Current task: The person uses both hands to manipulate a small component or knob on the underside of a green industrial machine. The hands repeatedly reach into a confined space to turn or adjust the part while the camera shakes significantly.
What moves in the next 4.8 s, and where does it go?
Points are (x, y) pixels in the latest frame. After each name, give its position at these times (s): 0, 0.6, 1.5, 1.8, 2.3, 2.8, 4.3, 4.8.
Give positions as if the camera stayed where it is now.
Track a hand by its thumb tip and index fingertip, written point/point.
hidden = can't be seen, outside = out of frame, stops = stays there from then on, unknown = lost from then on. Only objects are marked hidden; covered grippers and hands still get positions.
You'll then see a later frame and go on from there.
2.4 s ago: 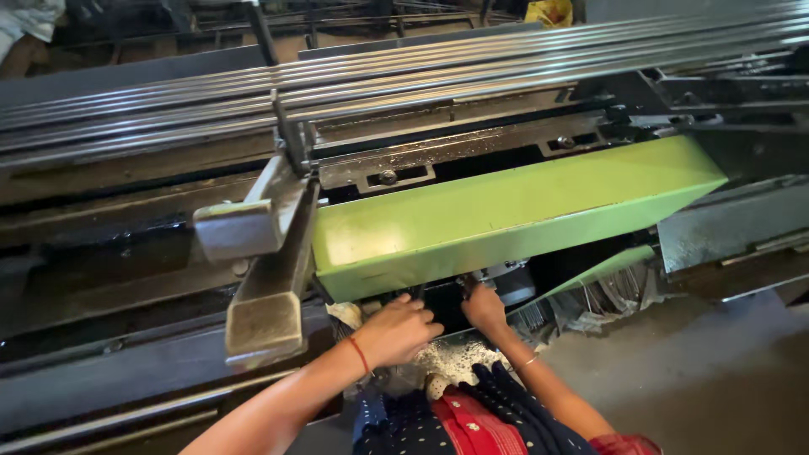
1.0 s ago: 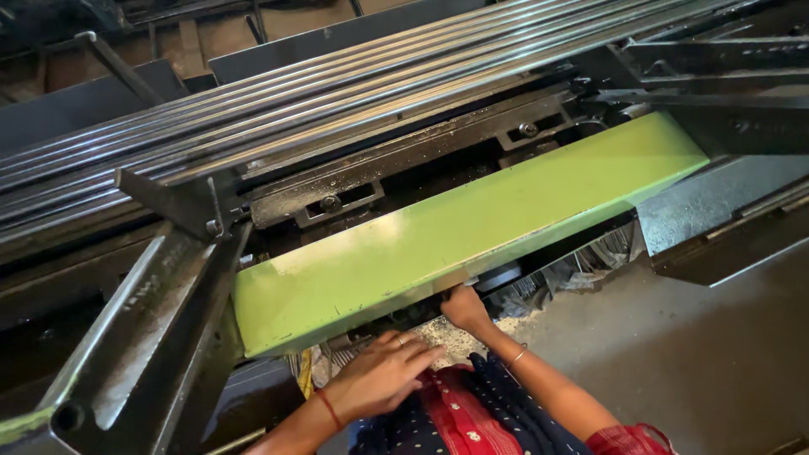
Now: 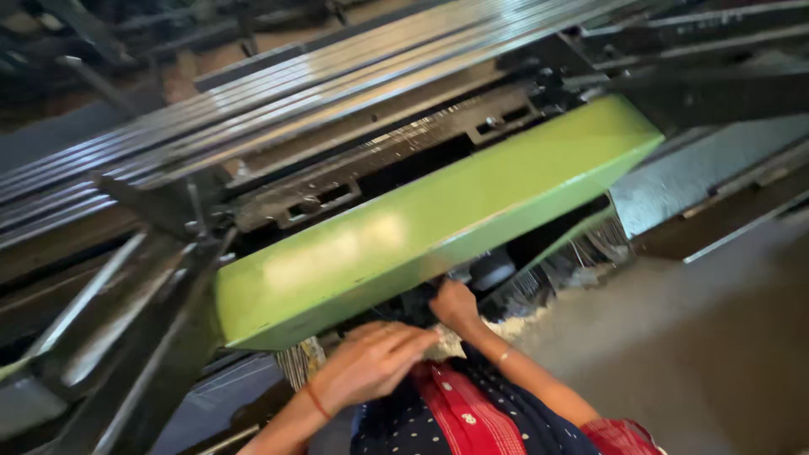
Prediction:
left hand: (414, 357)/(433, 336) (407, 358)/(433, 326) (409, 363)/(432, 345) (411, 368)/(437, 348) (399, 354)/(453, 350) (405, 351)/(438, 343) (414, 362)/(412, 346) (400, 343)/(403, 324)
right hand: (439, 299)/(445, 295) (439, 285)/(435, 288) (430, 306)/(436, 290) (426, 303)/(444, 296) (428, 292)/(426, 281) (432, 281)/(427, 276) (438, 293)/(444, 279) (437, 294)/(445, 280)

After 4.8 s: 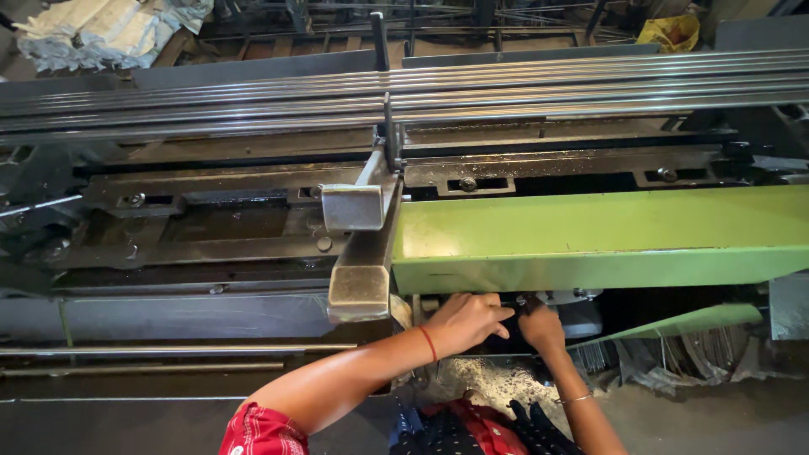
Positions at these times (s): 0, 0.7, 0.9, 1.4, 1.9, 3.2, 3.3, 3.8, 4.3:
left hand: (503, 332)/(510, 317) (490, 343)/(490, 333) (491, 339)/(498, 333) (491, 349)/(492, 332) (493, 341)/(492, 335) (490, 371)/(492, 358) (488, 367)/(492, 357) (489, 374)/(496, 364) (492, 378)/(492, 360)

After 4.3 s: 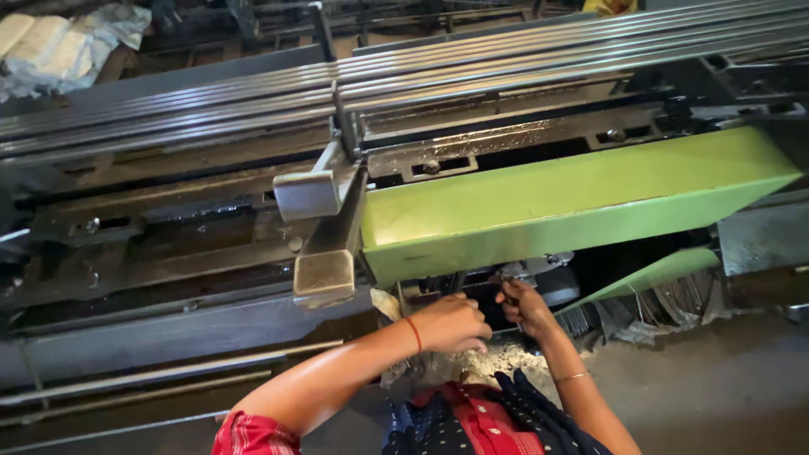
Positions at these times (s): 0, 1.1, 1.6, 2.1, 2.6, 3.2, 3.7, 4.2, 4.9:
left hand: (481, 357)/(478, 340) (474, 353)/(476, 340) (475, 355)/(481, 338) (476, 354)/(481, 338) (490, 347)/(497, 335) (490, 355)/(492, 344) (492, 347)/(501, 342) stops
right hand: (509, 287)/(500, 286) (511, 288)/(499, 276) (508, 279)/(497, 283) (507, 291)/(514, 286) (503, 286)/(508, 283) (508, 290)/(513, 290) (510, 289)/(512, 289) (511, 294)/(516, 296) (511, 293)/(517, 296)

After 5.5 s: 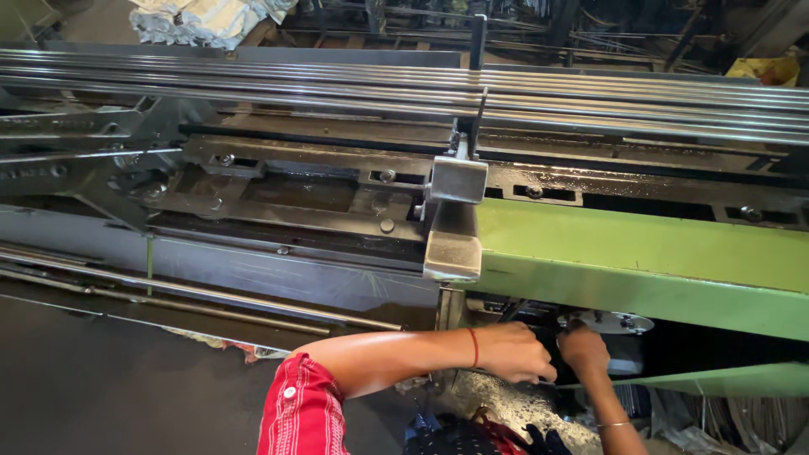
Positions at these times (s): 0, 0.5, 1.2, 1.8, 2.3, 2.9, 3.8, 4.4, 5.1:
left hand: (534, 385)/(546, 379) (530, 388)/(538, 379) (524, 384)/(526, 377) (521, 383)/(527, 377) (518, 382)/(529, 376) (519, 383)/(527, 375) (517, 382)/(524, 374) (513, 382)/(526, 375) (517, 388)/(524, 376)

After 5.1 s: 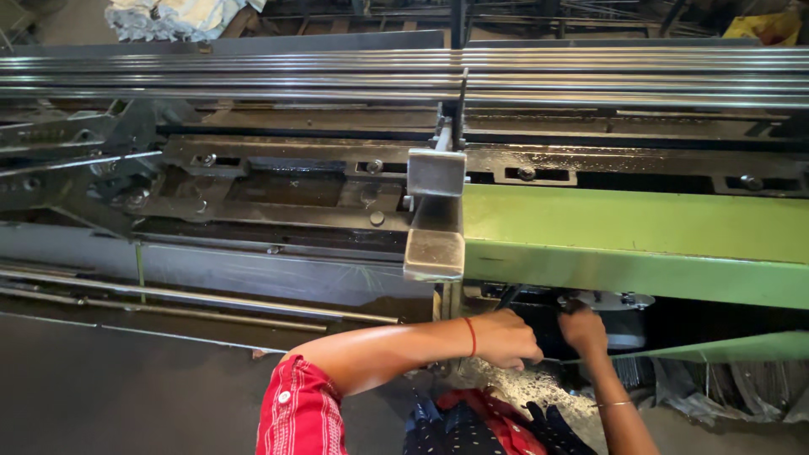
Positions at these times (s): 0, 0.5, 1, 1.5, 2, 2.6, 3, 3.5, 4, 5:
left hand: (520, 374)/(527, 362) (519, 367)/(527, 357) (542, 362)/(540, 355) (541, 365)/(538, 357) (534, 358)/(538, 353) (529, 378)/(532, 374) (528, 378)/(534, 370) (526, 377)/(533, 369) (526, 374)/(534, 367) (528, 382)/(534, 372)

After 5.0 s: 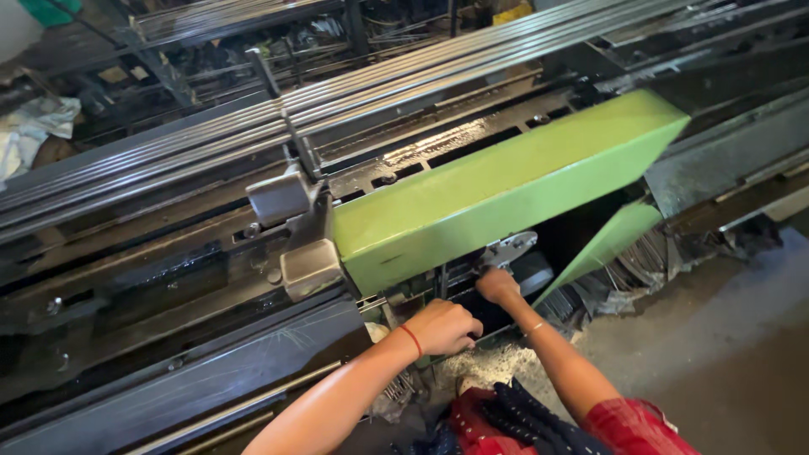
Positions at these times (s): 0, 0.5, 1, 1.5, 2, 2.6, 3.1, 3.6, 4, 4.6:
left hand: (474, 348)/(474, 337) (473, 344)/(475, 333) (472, 334)/(471, 322) (463, 298)/(461, 297) (471, 323)/(465, 315) (475, 316)/(469, 307) (464, 296)/(460, 289) (472, 308)/(467, 304) (465, 306)/(470, 300) (477, 319)/(499, 300)
right hand: (483, 280)/(486, 274) (480, 280)/(486, 272) (480, 274)/(492, 276) (483, 282)/(495, 277) (486, 278)/(489, 272) (483, 278)/(498, 276) (464, 272)/(488, 268) (488, 277)/(496, 277) (489, 282)/(495, 282) (488, 284)/(497, 287)

